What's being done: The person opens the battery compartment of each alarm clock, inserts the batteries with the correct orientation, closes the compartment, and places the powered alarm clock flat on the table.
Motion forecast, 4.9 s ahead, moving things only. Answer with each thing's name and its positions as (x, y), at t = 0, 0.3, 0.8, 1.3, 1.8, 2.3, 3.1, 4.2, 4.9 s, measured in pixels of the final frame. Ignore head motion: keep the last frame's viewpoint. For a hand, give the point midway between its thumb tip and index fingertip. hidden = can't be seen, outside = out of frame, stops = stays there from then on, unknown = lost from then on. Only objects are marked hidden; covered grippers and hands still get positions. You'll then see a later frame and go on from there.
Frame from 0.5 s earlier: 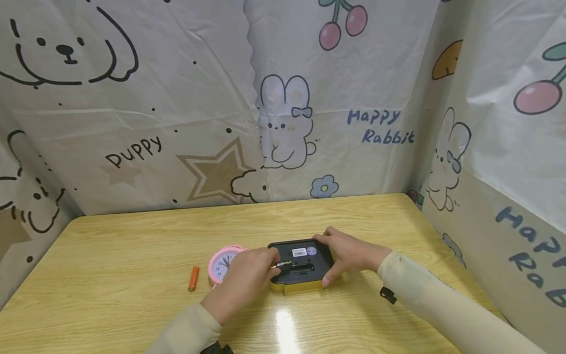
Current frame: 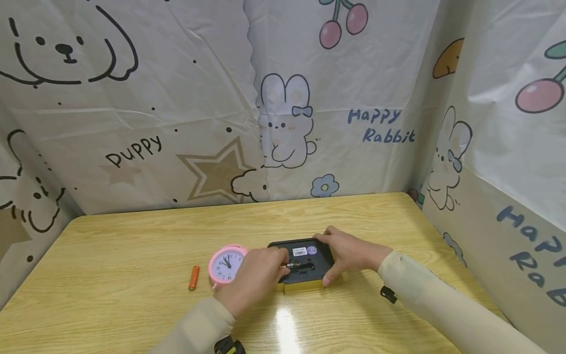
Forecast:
black and gold battery: (294, 265) (298, 265) (301, 266) stops

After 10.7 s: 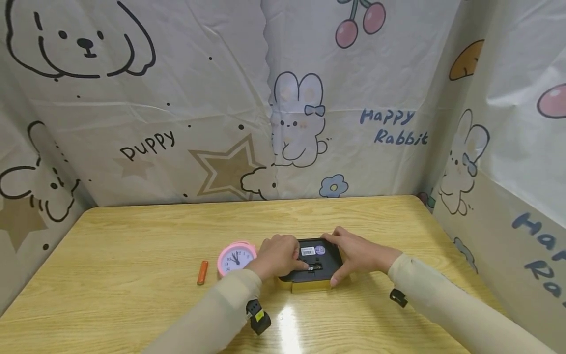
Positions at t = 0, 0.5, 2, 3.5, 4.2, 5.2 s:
right hand: (317, 255) (316, 255) (316, 255) (317, 255) (317, 256) (327, 239)

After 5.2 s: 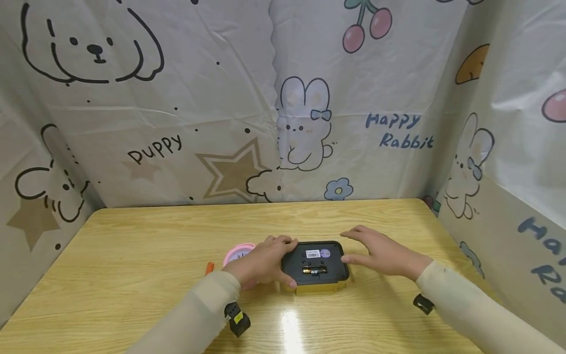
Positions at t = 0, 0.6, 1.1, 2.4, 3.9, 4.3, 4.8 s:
black battery cover: hidden (365, 261) (371, 262) (367, 262) (349, 258) (335, 262) (321, 266)
right hand: (333, 243) (356, 247) (362, 262) (363, 262) (345, 259) (336, 264) (324, 269)

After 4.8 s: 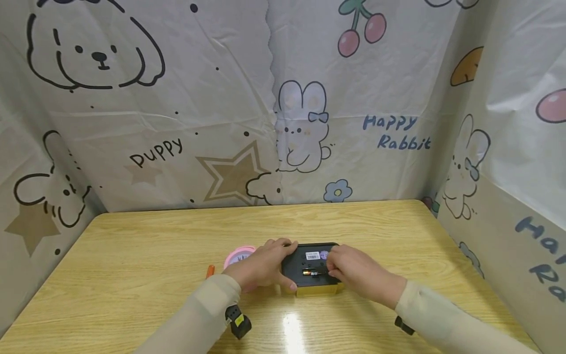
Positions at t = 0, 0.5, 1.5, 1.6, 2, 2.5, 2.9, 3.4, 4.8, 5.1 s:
black battery cover: (320, 265) (311, 267) (308, 270) stops
right hand: (323, 269) (313, 272) stops

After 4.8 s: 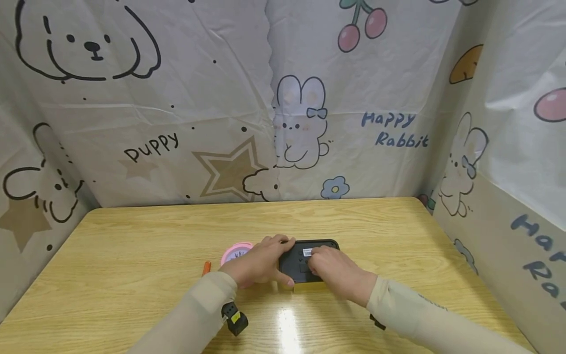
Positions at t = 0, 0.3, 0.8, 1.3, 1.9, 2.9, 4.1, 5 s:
yellow rectangular alarm clock with black back: (307, 265) (307, 265) (307, 266) (307, 266) (307, 265) (309, 265) (312, 265) (323, 264)
black battery cover: (306, 268) (306, 269) (306, 270) (306, 270) (307, 269) (322, 268) stops
right hand: (306, 269) (306, 268) (306, 269) (306, 269) (305, 270) (308, 260) (324, 256) (334, 256)

